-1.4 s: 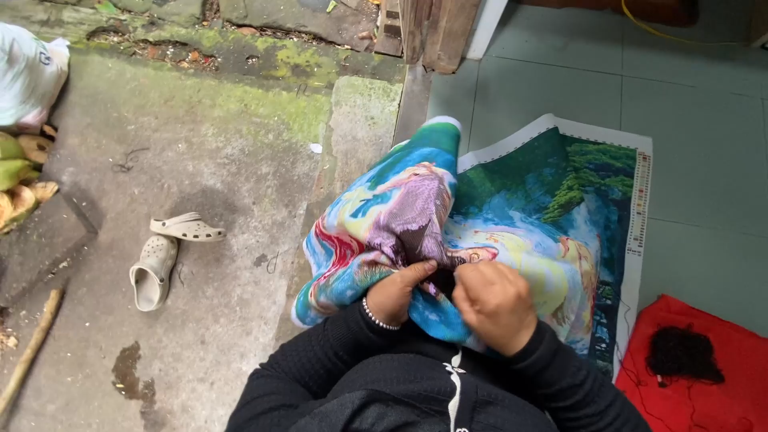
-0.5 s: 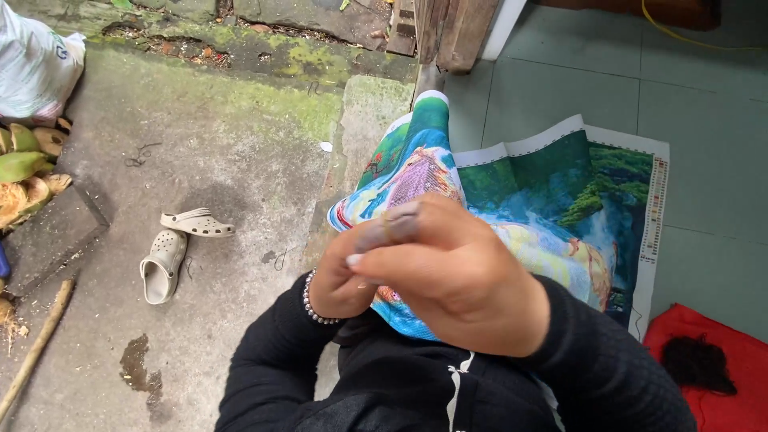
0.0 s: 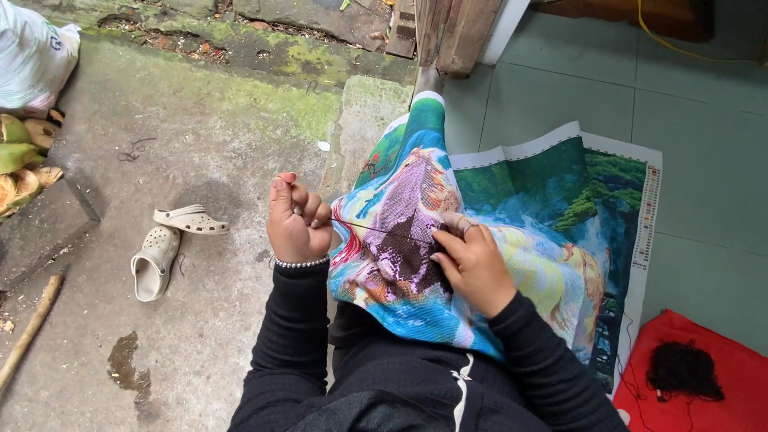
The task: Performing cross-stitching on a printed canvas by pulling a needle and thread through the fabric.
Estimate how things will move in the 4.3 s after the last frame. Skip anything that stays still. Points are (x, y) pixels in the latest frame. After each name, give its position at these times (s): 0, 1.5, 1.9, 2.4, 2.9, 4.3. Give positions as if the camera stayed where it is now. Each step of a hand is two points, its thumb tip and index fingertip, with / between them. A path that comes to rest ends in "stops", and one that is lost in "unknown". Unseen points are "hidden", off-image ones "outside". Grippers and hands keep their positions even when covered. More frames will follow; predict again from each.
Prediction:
printed cross-stitch canvas: (486, 222) (479, 229) (479, 229) (489, 227) (489, 235) (496, 238)
needle with dark thread: (366, 228) (443, 243) (398, 227) (395, 208) (383, 185) (425, 235)
left hand: (279, 179)/(291, 180) (363, 181)/(378, 188) (326, 152)/(344, 165) (321, 123)/(342, 141) (331, 109)/(348, 130) (413, 237)/(425, 221)
right hand: (436, 253)/(435, 232) (516, 222)/(515, 222) (492, 223)/(488, 226) (434, 253)/(436, 256) (431, 311)/(429, 312) (441, 242)/(441, 239)

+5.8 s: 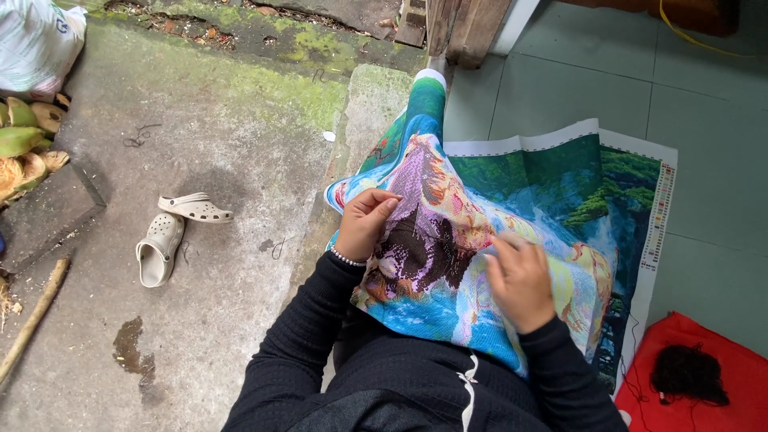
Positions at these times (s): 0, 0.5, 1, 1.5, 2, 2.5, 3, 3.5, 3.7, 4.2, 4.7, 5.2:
printed cross-stitch canvas: (492, 228) (501, 236) (501, 238) (499, 239) (494, 244) (494, 244) (494, 244) (494, 244) (494, 244) (508, 233) (500, 234) (507, 234)
needle with dark thread: (432, 218) (383, 221) (347, 208) (298, 205) (442, 192) (466, 211) (516, 219) (478, 211) (464, 211) (449, 239) (438, 237) (447, 236)
left hand: (396, 197)/(398, 193) (329, 159)/(338, 159) (252, 140)/(261, 142) (157, 136)/(169, 138) (433, 159)/(450, 176) (473, 162)/(486, 166) (471, 209)/(470, 221) (394, 204)/(395, 205) (383, 206)/(386, 208) (419, 234)/(423, 210) (425, 248)/(434, 204) (425, 250)/(433, 204)
right hand: (489, 254)/(487, 241) (460, 268)/(462, 268) (458, 277)/(462, 274) (448, 273)/(458, 271) (447, 224)/(447, 195) (462, 218)/(470, 214) (664, 213)/(668, 196) (633, 210)/(644, 198) (588, 207)/(598, 201) (458, 242)/(450, 237) (441, 237)/(438, 230) (453, 233)/(448, 231)

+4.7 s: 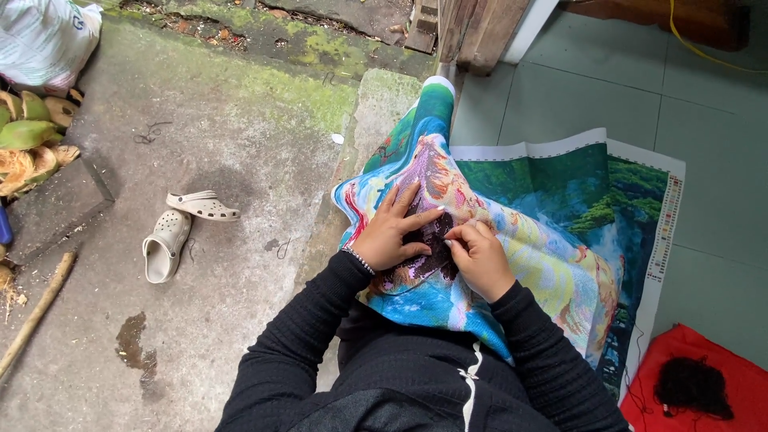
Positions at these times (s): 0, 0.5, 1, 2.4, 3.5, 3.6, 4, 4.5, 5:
needle with dark thread: (446, 241) (455, 240) (447, 240) (462, 253) (448, 248) (443, 251) (442, 279) (450, 248) (446, 251)
left hand: (434, 252)/(443, 208) (434, 254)/(443, 209) (434, 255)/(443, 209) (433, 258)/(439, 229) stops
right hand: (449, 242)/(447, 235) (462, 238)/(457, 236) (452, 242)/(449, 238) (470, 251)/(466, 250) (454, 250)/(449, 246) (453, 251)/(448, 249) (447, 300)/(450, 298) (456, 247)/(451, 245) (456, 251)/(450, 250)

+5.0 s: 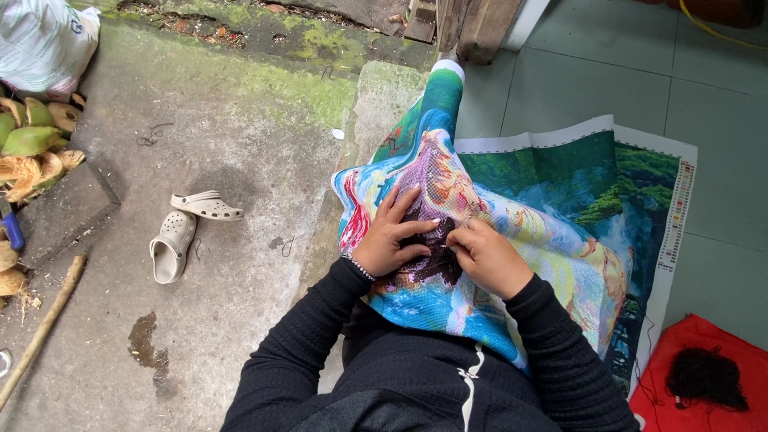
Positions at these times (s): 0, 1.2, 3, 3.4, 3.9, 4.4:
needle with dark thread: (445, 246) (428, 247) hidden (566, 279) (609, 257) (577, 225)
left hand: (432, 253)/(438, 223) (412, 213)/(415, 212) (444, 239)/(438, 242) (428, 323)/(424, 324) (429, 306)/(431, 291) (429, 359)/(411, 340)
right hand: (456, 246)/(450, 245) (468, 287)/(457, 283) unknown

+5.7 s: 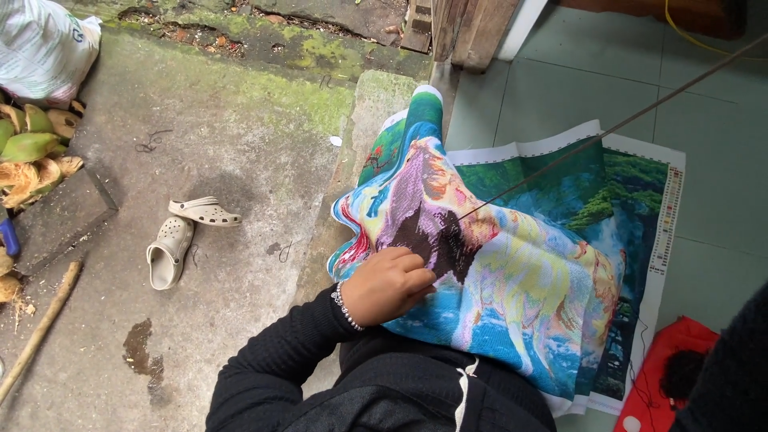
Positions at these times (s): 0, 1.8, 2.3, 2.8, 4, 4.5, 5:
printed cross-stitch canvas: (502, 242) (489, 245) (488, 247) (557, 278) stops
needle with dark thread: hidden hidden hidden hidden (582, 180) (566, 179) (561, 187)
left hand: (436, 291)/(427, 285) (432, 239)/(434, 206) (434, 229)/(435, 206) (479, 216)/(486, 195) (571, 187)/(578, 180) (553, 179)/(555, 179) (546, 189)/(557, 193)

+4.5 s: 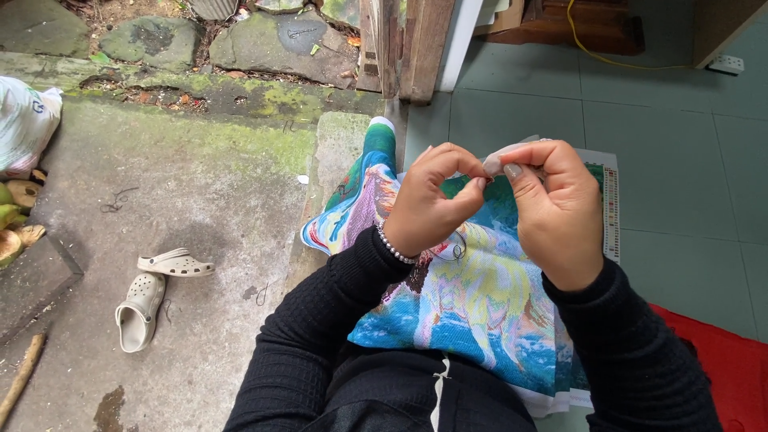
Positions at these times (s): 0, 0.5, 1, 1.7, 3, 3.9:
needle with dark thread: (490, 180) (486, 187) (570, 197) (628, 171) (500, 189) (486, 196)
left hand: (482, 182)/(483, 182) (473, 190)/(482, 193) (378, 217)/(384, 226) (389, 232)/(392, 247) (339, 191)/(332, 216) (458, 172)/(454, 177)
right hand: (509, 162)/(502, 161) (536, 154)/(530, 156) (712, 126)/(712, 121) (744, 121)/(729, 115) (698, 142)/(682, 141) (497, 185)/(498, 183)

